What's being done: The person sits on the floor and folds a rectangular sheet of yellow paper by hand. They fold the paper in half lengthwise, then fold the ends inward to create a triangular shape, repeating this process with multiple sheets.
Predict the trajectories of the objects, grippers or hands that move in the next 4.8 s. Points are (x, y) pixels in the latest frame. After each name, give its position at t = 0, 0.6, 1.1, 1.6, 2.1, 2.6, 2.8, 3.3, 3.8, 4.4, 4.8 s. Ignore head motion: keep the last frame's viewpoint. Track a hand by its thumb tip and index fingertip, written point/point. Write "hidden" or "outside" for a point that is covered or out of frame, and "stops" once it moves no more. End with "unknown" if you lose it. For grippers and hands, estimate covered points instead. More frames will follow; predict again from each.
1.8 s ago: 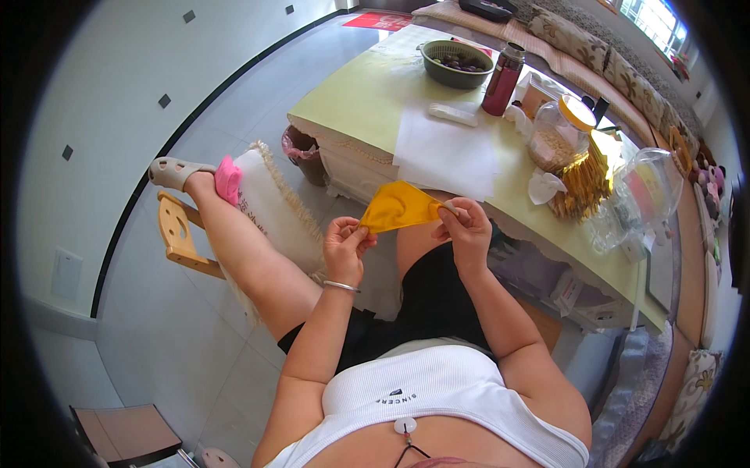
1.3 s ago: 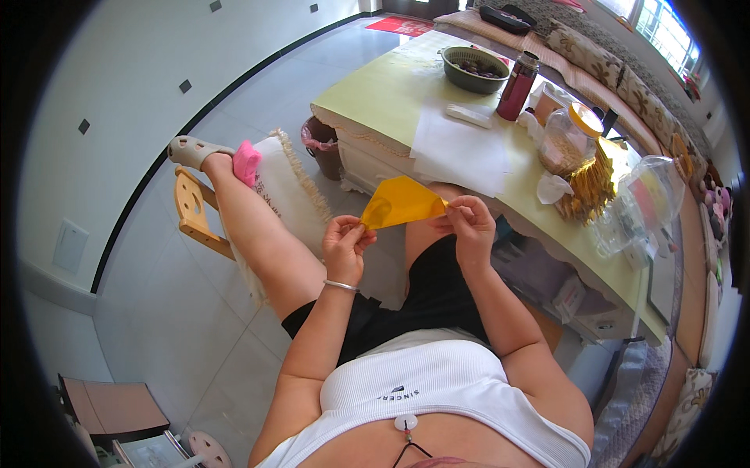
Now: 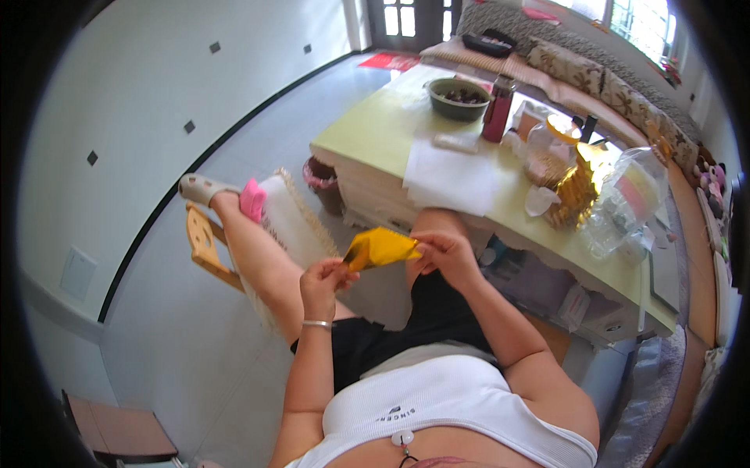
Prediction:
gold foil paper sheet: (382, 248) (376, 251) (384, 249) (403, 245) (423, 268) (444, 262) (453, 256) (561, 157) (594, 159) stops
left hand: (343, 265)/(342, 261) (339, 266)/(338, 262) (344, 264)/(344, 258) (366, 264)/(372, 258) (384, 275)/(389, 275) (424, 309)/(426, 298) (434, 305)/(437, 296) (435, 299)/(444, 292) (411, 282)/(418, 270) (411, 226)/(418, 207) (413, 207)/(422, 188)
right hand: (418, 246)/(413, 240) (416, 248)/(412, 248) (426, 241)/(419, 240) (451, 217)/(432, 227) (455, 238)/(446, 229) (475, 216)/(468, 224) (479, 214)/(476, 221) (596, 146)/(586, 125) (607, 131)/(600, 131) (589, 128)/(587, 125) (478, 218)/(476, 195)

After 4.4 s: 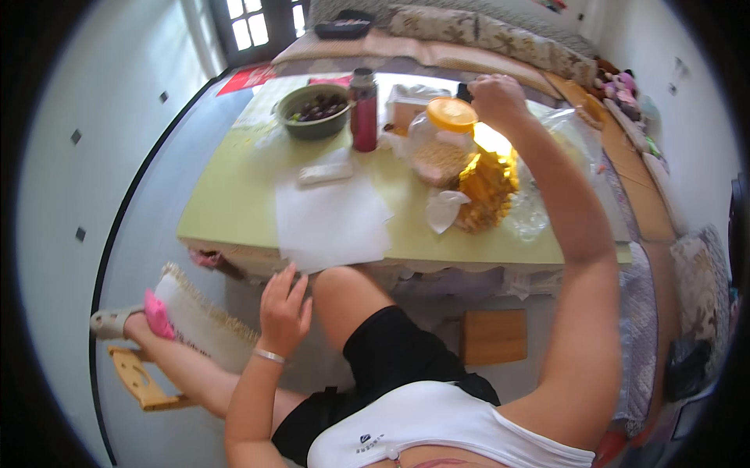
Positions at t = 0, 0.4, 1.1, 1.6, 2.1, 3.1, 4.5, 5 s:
gold foil paper sheet: hidden (326, 226) (326, 221) (329, 207) (329, 207) (329, 206) (330, 209) (332, 215)
left hand: (307, 301)/(304, 279) (301, 272)/(300, 249) (296, 247)/(294, 236) (293, 215)/(286, 212) (292, 217)/(280, 205) (328, 241)/(324, 208) (291, 216)/(290, 213) (293, 218)/(292, 223)
right hand: (478, 99)/(474, 95) (375, 258)/(362, 233) (374, 225)/(376, 222) (365, 203)/(375, 208) (364, 203)/(377, 206) (354, 217)/(350, 192) (366, 188)/(364, 187) (370, 192)/(370, 197)

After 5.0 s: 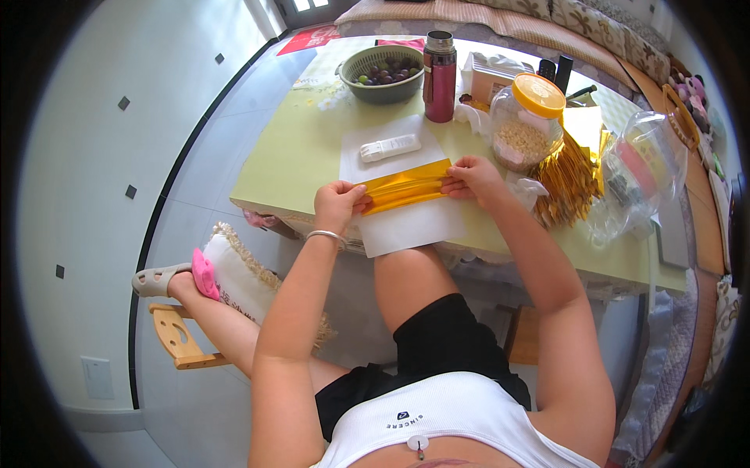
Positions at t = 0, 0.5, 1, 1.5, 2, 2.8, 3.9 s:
gold foil paper sheet: (405, 187) (409, 195) (409, 195) (414, 193) (413, 194) (416, 194) (420, 193)
left hand: (362, 186)/(361, 191) (372, 204)/(361, 210) (373, 208)/(362, 210) (369, 198)/(360, 193) (375, 200)/(372, 197) (378, 210)/(369, 213) (394, 212)/(413, 196)
right hand: (448, 167)/(448, 172) (458, 185)/(459, 188) (460, 185)/(460, 189) (460, 181)/(460, 184) (460, 180)/(461, 183) (462, 180)/(460, 183) (413, 233)/(413, 189)

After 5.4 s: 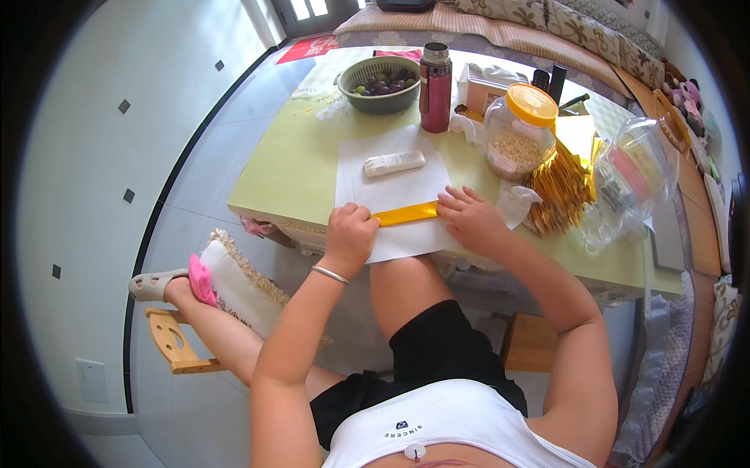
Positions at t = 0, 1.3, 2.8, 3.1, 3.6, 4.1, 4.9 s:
gold foil paper sheet: (405, 214) (371, 187) (397, 214) (394, 206) stops
left hand: (373, 226)/(372, 224) (369, 219)/(366, 213) (367, 221)/(362, 221) (363, 206)/(356, 208) (415, 240)/(393, 200) (415, 241)/(403, 203) (410, 245)/(400, 203)
right hand: (448, 229)/(441, 207) (433, 245)/(425, 225) (422, 196)/(433, 198) (415, 187)/(427, 187) (414, 187)/(426, 186) (421, 187)/(427, 183) (411, 242)/(416, 195)

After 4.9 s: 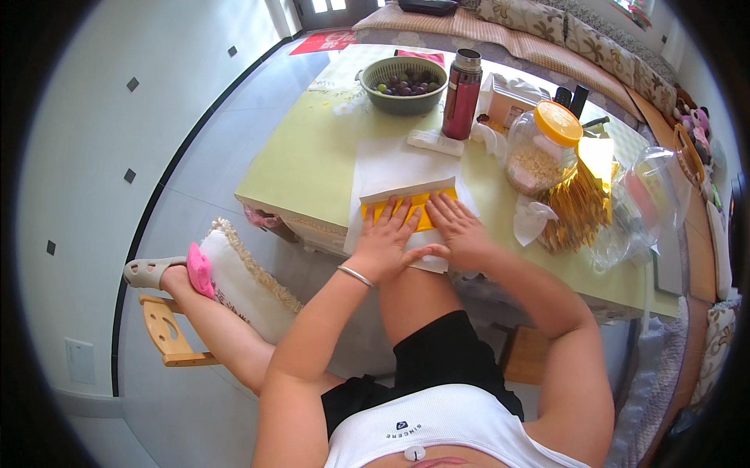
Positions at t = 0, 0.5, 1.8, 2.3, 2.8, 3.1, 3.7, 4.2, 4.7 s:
gold foil paper sheet: (411, 208) (411, 208) (392, 200) (391, 201) (392, 201) (393, 207) (409, 216) stops
left hand: (422, 252)/(414, 208) (389, 237)/(388, 203) (407, 219)/(397, 223) (405, 217)/(397, 222) (403, 218)/(396, 223) (373, 236)/(374, 225) (390, 230)/(387, 211) (390, 227)/(383, 206) (380, 229)/(376, 223)
right hand: (423, 249)/(431, 201) (437, 236)/(448, 200) (426, 209)/(437, 208) (416, 245)/(415, 208) (407, 260)/(413, 211) (414, 261)/(401, 231) (419, 236)/(424, 229) (419, 231)/(409, 219) (416, 232)/(403, 216)

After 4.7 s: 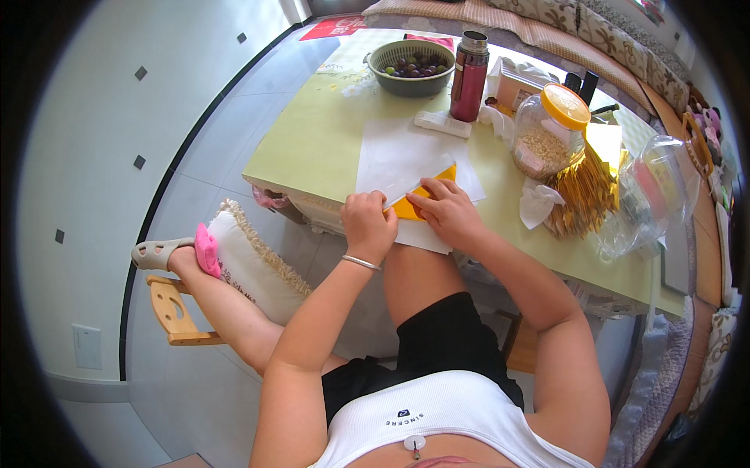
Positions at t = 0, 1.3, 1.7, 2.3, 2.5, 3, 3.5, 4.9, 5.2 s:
gold foil paper sheet: (416, 199) (428, 203) (426, 202) (422, 206) (418, 211) (381, 215) (354, 262) (348, 309) (353, 310)
left hand: (387, 208)/(383, 202) (407, 201)/(402, 193) (409, 223)/(414, 199) (398, 223)/(404, 203) (388, 217)/(390, 206) (340, 236)/(337, 232) (312, 284)/(312, 277) (313, 329)/(316, 323) (318, 331)/(323, 330)
right hand: (422, 212)/(410, 196) (443, 184)/(412, 169) (444, 196)/(434, 172) (445, 219)/(439, 179) (446, 217)/(442, 190) (426, 217)/(428, 210) (411, 253)/(405, 247) (402, 297)/(395, 295) (404, 299)/(400, 298)

